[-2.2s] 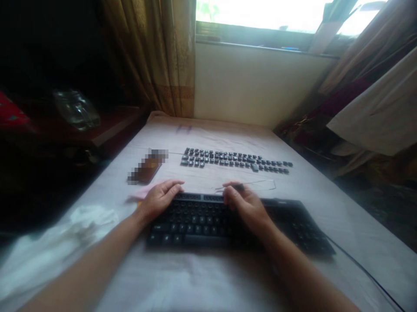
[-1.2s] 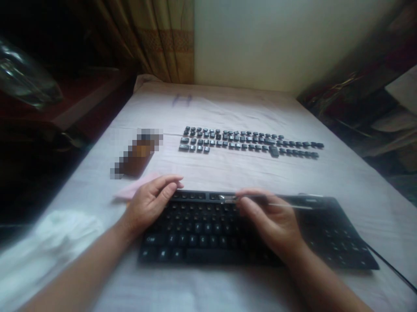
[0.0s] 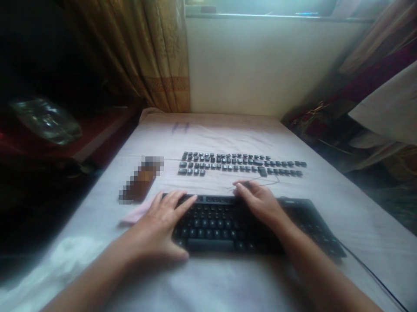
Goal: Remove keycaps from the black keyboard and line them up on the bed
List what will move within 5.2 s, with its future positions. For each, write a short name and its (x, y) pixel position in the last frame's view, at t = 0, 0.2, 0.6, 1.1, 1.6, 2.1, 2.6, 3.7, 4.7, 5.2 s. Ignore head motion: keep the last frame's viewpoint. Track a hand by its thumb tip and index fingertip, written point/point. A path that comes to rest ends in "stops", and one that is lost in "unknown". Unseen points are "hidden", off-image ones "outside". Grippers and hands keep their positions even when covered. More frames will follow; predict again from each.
wire keycap puller: (249, 185) (239, 179) (211, 200) (205, 215) (206, 213) (224, 199) (224, 202) (230, 206) (226, 170) (225, 168)
black keycap: hidden hidden hidden hidden hidden (200, 210) (200, 206) (200, 210) (212, 171) (208, 171)
left hand: (182, 251)/(196, 198) (187, 253)/(191, 193) (171, 193)/(179, 187) (171, 192)/(179, 188) (173, 194)/(181, 189) (174, 195)/(182, 191) (198, 225)/(198, 208) (198, 219)/(200, 209) (167, 188)/(171, 184) (166, 187)/(169, 184)
right hand: (236, 184)/(233, 185) (227, 180)/(226, 188) (204, 208)/(200, 210) (198, 219)/(195, 227) (199, 216)/(195, 219) (212, 202)/(208, 205) (213, 205)/(207, 205) (222, 204)/(213, 208) (216, 175)/(212, 171) (212, 174)/(209, 171)

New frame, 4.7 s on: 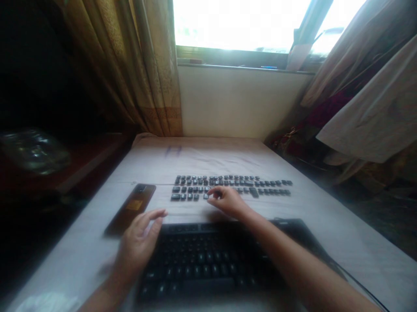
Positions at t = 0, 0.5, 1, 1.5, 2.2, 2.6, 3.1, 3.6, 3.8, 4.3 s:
wire keycap puller: (220, 194) (219, 192) (218, 190) (251, 199) (218, 233) (214, 243) (208, 243) (209, 242) (211, 237) (221, 227)
left hand: (161, 219)/(164, 214) (159, 217)/(162, 214) (160, 218)/(163, 214) (165, 221)/(168, 218) (166, 222)/(170, 218) (167, 222)/(171, 218) (168, 223)/(172, 218) (168, 223)/(172, 218) (169, 224)/(173, 219) (184, 244)/(184, 230)
right hand: (210, 200)/(207, 196) (207, 199)/(203, 195) (209, 194)/(206, 191) (243, 187)/(230, 211) (206, 244)/(206, 245) (202, 254)/(200, 253) (198, 253)/(199, 257) (200, 252)/(198, 254) (201, 245)/(201, 251) (205, 236)/(204, 241)

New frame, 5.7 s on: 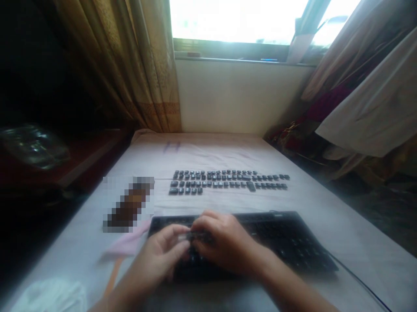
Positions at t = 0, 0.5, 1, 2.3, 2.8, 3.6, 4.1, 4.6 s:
wire keycap puller: (205, 237) hidden hidden (299, 175) (210, 216) (205, 236) (207, 235) (224, 232)
black keycap: (190, 237) (206, 190) stops
left hand: (193, 241)/(189, 234) (176, 230)/(179, 217) (186, 265)/(189, 220) (170, 279)/(187, 226) (164, 226)/(169, 216) stops
right hand: (196, 241)/(192, 236) (210, 193)/(207, 189) (210, 193)/(206, 188) (277, 170)/(274, 177) (202, 226)/(200, 227) (199, 243)/(194, 245) (199, 243)/(197, 244) (214, 234)/(209, 235)

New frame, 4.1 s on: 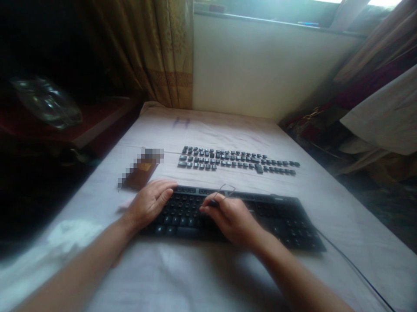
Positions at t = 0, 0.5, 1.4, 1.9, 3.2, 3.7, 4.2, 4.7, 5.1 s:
wire keycap puller: (214, 203) (232, 201) (230, 214) (217, 221) hidden hidden hidden hidden (273, 167)
black keycap: hidden (208, 205) (204, 209) (204, 215) (221, 167) stops
left hand: (172, 190)/(177, 186) (173, 191)/(178, 186) (199, 217)/(200, 212) (202, 217)/(204, 215) (167, 184)/(168, 177) (167, 184)/(168, 177) (168, 184)/(170, 177) (167, 184)/(169, 177) (170, 186)/(171, 181)
right hand: (205, 208)/(204, 209) (221, 201)/(217, 201) (219, 213)/(212, 207) (204, 222)/(202, 216) (221, 169)/(219, 166) (219, 170)/(217, 167) (221, 170)/(219, 167) (225, 168)/(222, 161) (271, 154)/(253, 171)

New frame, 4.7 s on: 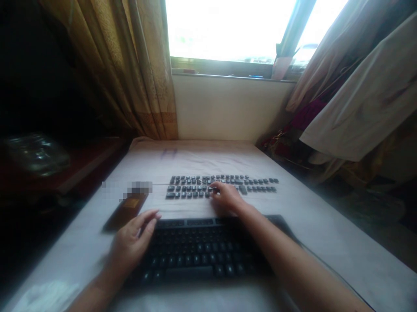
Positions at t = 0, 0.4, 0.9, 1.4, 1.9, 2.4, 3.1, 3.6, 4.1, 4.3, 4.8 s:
wire keycap puller: hidden (247, 191) (247, 195) (213, 218) (205, 231) (205, 236) (211, 226) (218, 218) (207, 241) (206, 241) (210, 252)
left hand: (155, 221)/(157, 213) (157, 223)/(159, 217) (154, 220)/(156, 215) (156, 220)/(159, 216) (156, 221)/(160, 217) (156, 222)/(160, 217) (157, 222)/(161, 218) (158, 223)/(162, 218) (158, 224)/(162, 219) (158, 224)/(162, 219) (188, 257)/(190, 243)
right hand: (212, 194)/(208, 187) (242, 181)/(233, 196) (231, 193)/(232, 203) (203, 227)/(202, 229) (198, 241)/(196, 243) (198, 243)/(197, 246) (202, 231)/(202, 237) (207, 220)/(208, 226) (196, 250)/(195, 247) (199, 252)/(195, 249) (196, 253)/(192, 255)

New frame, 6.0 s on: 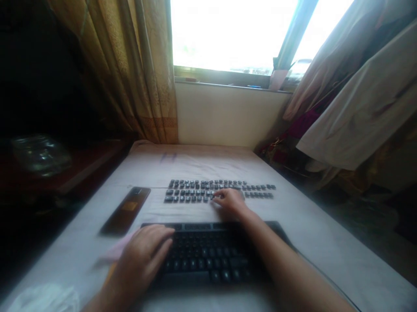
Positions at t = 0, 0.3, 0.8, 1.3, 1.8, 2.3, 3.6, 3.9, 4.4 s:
wire keycap puller: hidden hidden hidden hidden (269, 191) (219, 225) (214, 240) (215, 244) (230, 226)
left hand: (169, 242)/(174, 233) (169, 241)/(174, 232) (165, 236)/(169, 227) (162, 234)/(166, 225) (160, 233)/(163, 225) stops
right hand: (214, 199)/(213, 196) (213, 200)/(212, 197) (214, 201)/(213, 197) (215, 194)/(217, 196) (272, 172)/(255, 195) (213, 239)/(212, 237) (208, 248)/(203, 251) (207, 247)/(204, 252) (217, 231)/(218, 230)

